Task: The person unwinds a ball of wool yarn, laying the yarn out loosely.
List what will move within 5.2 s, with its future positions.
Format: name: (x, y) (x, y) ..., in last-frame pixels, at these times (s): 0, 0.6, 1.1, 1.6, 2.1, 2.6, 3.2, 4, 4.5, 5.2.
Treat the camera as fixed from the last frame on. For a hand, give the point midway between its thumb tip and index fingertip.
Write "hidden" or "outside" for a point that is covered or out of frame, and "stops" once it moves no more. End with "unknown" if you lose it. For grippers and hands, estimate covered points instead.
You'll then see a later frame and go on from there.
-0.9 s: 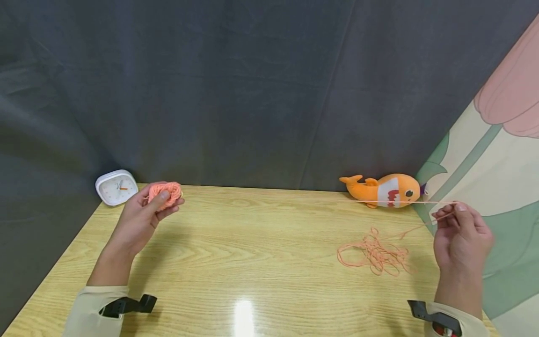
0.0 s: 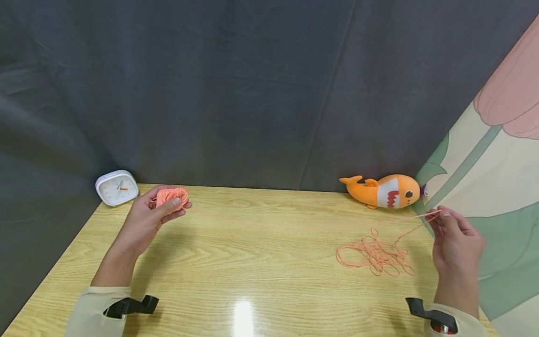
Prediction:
right hand: (445, 207) (455, 207) (427, 199) (335, 195) (276, 204) (239, 219) (223, 238) (266, 214) (290, 212) (318, 207)

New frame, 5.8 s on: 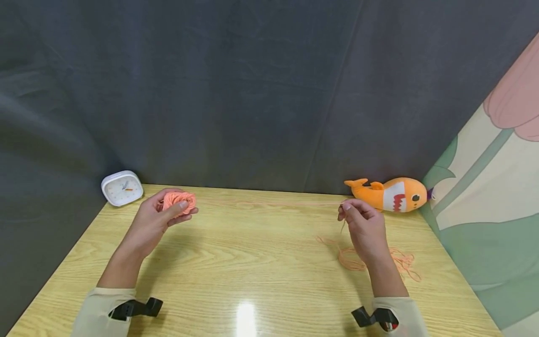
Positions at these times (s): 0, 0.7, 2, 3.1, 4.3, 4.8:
left hand: (195, 199) (193, 198) (191, 197) stops
right hand: (349, 205) (371, 201) (417, 205) (459, 210) (453, 209) (460, 210)

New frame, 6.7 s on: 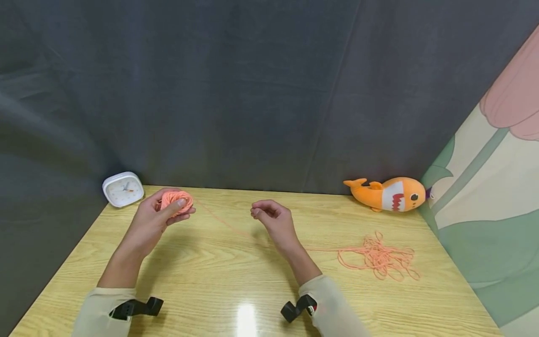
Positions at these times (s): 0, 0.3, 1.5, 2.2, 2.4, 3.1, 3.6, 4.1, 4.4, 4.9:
right hand: (260, 209) (243, 214) (256, 214) (294, 209) (302, 209) (324, 207) (345, 200) (359, 197) (368, 195) (381, 197)

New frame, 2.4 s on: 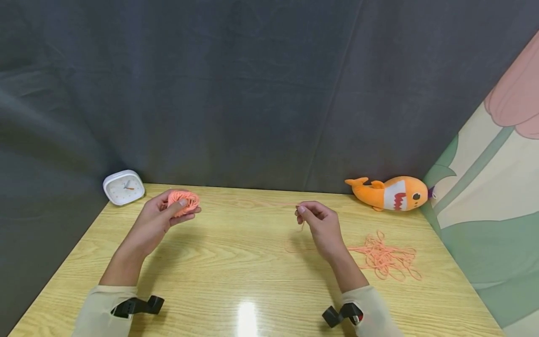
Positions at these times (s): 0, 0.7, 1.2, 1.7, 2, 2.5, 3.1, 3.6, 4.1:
right hand: (303, 209) (325, 206) (347, 200) (361, 197) (369, 195) (383, 196) (401, 195) (415, 195) (432, 195)

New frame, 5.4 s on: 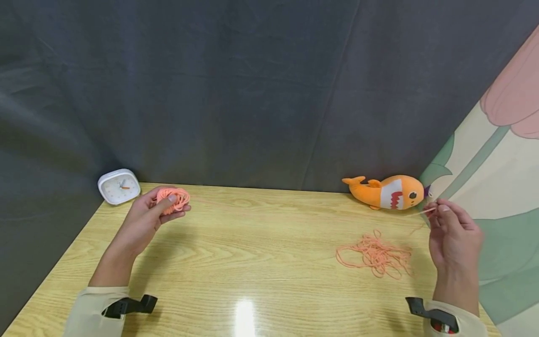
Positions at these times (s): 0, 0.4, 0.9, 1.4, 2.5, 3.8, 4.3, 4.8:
right hand: (445, 202) (431, 199) (365, 196) (306, 195) (237, 218) (262, 214) (288, 208) (313, 204)

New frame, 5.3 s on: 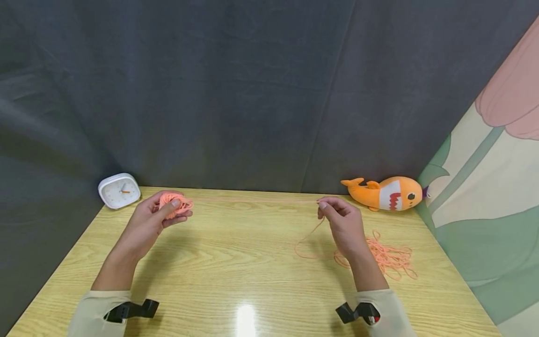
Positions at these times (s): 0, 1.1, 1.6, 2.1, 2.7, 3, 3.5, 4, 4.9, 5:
right hand: (325, 204) (366, 194) (378, 194) (390, 201) (420, 200) (426, 201) (440, 201) (459, 205) (478, 210) (474, 209)

